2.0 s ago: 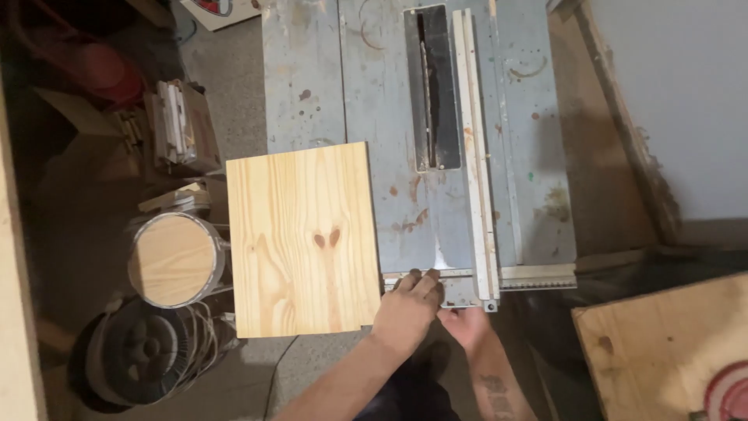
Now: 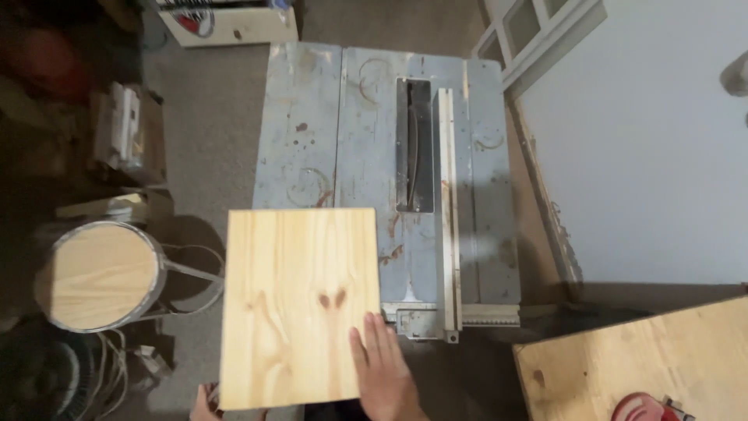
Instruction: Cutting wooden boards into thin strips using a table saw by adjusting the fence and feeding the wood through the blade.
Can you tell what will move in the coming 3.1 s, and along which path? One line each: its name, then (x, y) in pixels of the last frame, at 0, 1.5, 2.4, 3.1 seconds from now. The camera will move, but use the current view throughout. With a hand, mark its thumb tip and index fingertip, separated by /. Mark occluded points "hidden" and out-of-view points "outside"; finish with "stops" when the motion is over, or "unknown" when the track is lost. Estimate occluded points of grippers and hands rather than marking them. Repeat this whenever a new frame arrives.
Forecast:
wide pine board: (302, 304) (362, 308) (364, 298) (362, 294)
left hand: (198, 384)/(209, 386) (303, 406)/(311, 346) (304, 401)/(306, 333) (305, 398)/(306, 331)
right hand: (394, 371)/(354, 331) (454, 408)/(428, 353) (432, 414)/(428, 349) (425, 390)/(426, 339)

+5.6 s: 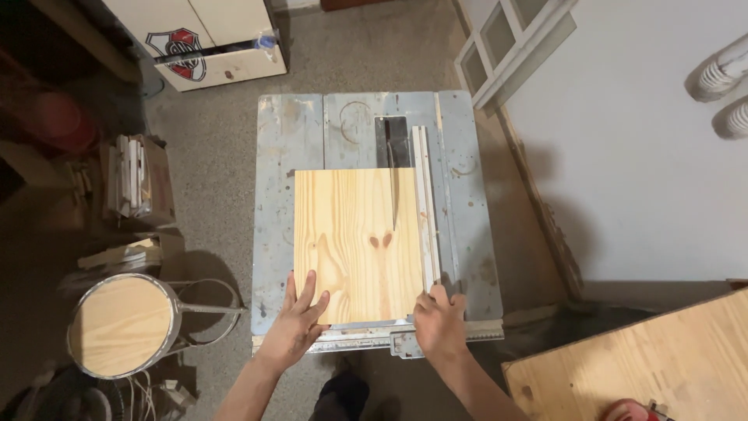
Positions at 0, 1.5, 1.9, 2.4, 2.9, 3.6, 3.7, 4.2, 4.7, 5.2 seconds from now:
wide pine board: (358, 244) (355, 187) (355, 179) (354, 173) (345, 169) (337, 239) (333, 250) (330, 272) (331, 287) (367, 350)
thin pine strip with notched end: hidden hidden hidden hidden (401, 150) (388, 86) (383, 79) (380, 71) (468, 175) (474, 242)
left hand: (323, 323)/(329, 292) (327, 257)/(328, 223) (331, 254)/(330, 221) (332, 250)/(331, 214) (330, 247)/(329, 214) (314, 311)/(318, 282) (337, 331)/(316, 306) (336, 328)/(322, 313) (317, 340)/(339, 315) (357, 412)/(368, 390)
right hand: (433, 319)/(429, 328) (425, 255)/(420, 263) (418, 247)/(415, 252) (416, 237)/(414, 242) (410, 212)/(414, 217) (411, 138)/(407, 141) (409, 124)/(410, 120) (411, 113)/(427, 109) (466, 235)/(477, 226) (469, 315)/(475, 300)

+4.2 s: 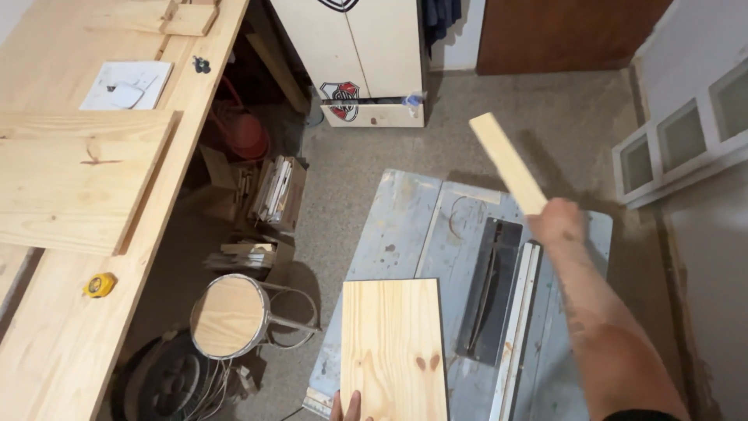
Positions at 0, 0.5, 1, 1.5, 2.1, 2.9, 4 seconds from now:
wide pine board: (393, 357) (388, 374) outside outside (422, 417) (431, 389) (446, 338)
thin pine strip with notched end: (510, 165) (582, 304) (565, 393) stops
left hand: (380, 418)/(371, 398) (358, 420)/(385, 411) outside outside outside outside (409, 412)/(422, 381)
right hand: (530, 220)/(552, 219) (559, 377)/(577, 371) outside outside outside outside outside

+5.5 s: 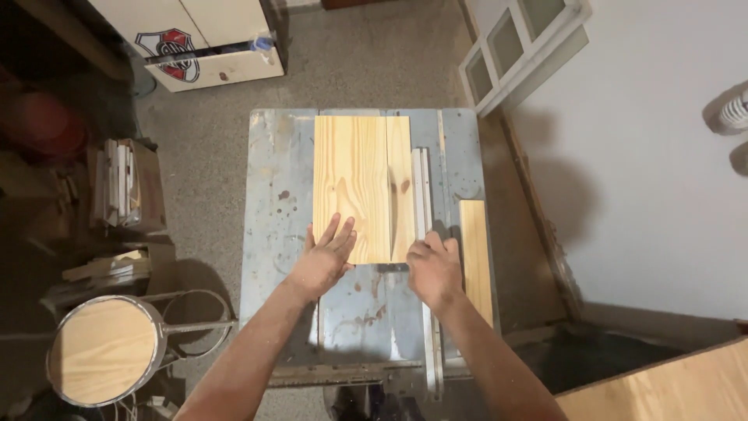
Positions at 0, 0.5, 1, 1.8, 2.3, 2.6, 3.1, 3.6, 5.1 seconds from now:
wide pine board: (355, 189) (346, 205) (335, 297) (332, 318) (368, 379) (385, 360) (384, 351) (383, 345) (381, 294)
thin pine strip with two knots: hidden (398, 145) (402, 81) (473, 163) (467, 263) stops
left hand: (352, 267)/(355, 234) (337, 283)/(348, 247) (344, 362)/(344, 352) (306, 391)/(342, 354) outside outside/(387, 403) (341, 419)/(386, 389) (338, 412)/(387, 385) (365, 375)/(366, 327)
right hand: (413, 260)/(416, 269) (419, 224)/(411, 224) (413, 148)/(413, 144) (480, 242)/(494, 224) (465, 346)/(490, 329) outside/(420, 400) outside/(417, 388) outside/(420, 382) (426, 365)/(420, 363)

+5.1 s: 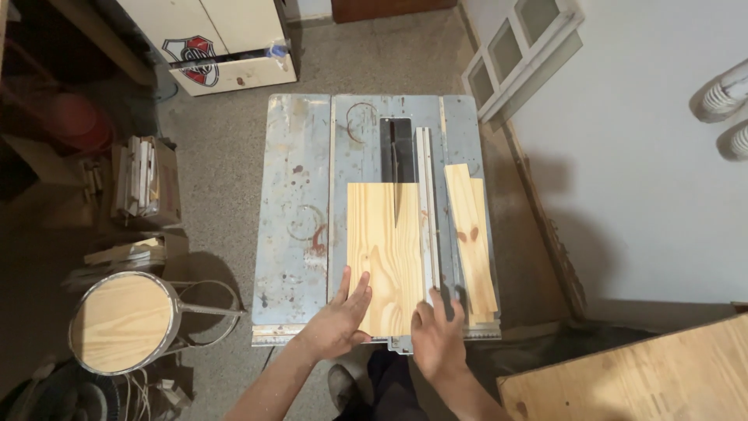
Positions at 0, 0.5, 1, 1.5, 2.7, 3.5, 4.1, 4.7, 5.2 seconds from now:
wide pine board: (385, 258) (385, 236) (383, 216) (382, 203) (376, 178) (370, 162) (357, 160) (338, 157) (339, 177)
thin plain pine strip: hidden hidden hidden hidden hidden (406, 158) (403, 96) (391, 68) (479, 163)
left hand: (369, 338)/(370, 286) (375, 312)/(371, 264) (372, 291)/(369, 242) (367, 284)/(368, 232) (370, 249)/(370, 220) (369, 231)/(365, 205) (361, 227)/(350, 204) (362, 224)/(338, 199) (355, 245)/(344, 221)
right hand: (426, 324)/(420, 323) (422, 317)/(423, 321) (425, 299)/(423, 303) (412, 272)/(414, 281) (417, 254)/(416, 253) (416, 218)/(417, 221) (418, 153)/(414, 157) (402, 104)/(423, 105) (491, 226)/(502, 210)

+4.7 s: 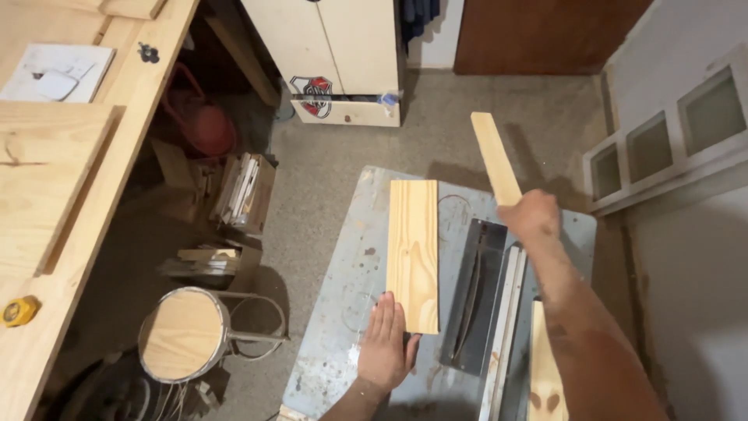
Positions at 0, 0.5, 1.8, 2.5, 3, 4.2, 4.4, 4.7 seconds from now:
wide pine board: (413, 255) (407, 276) outside outside outside stops
thin plain pine strip: (498, 164) (581, 309) (552, 384) stops
left hand: (419, 337)/(399, 304) (405, 356)/(399, 328) outside outside outside outside/(422, 420) stops
right hand: (500, 210)/(525, 214) (579, 408)/(599, 388) outside outside outside outside outside outside

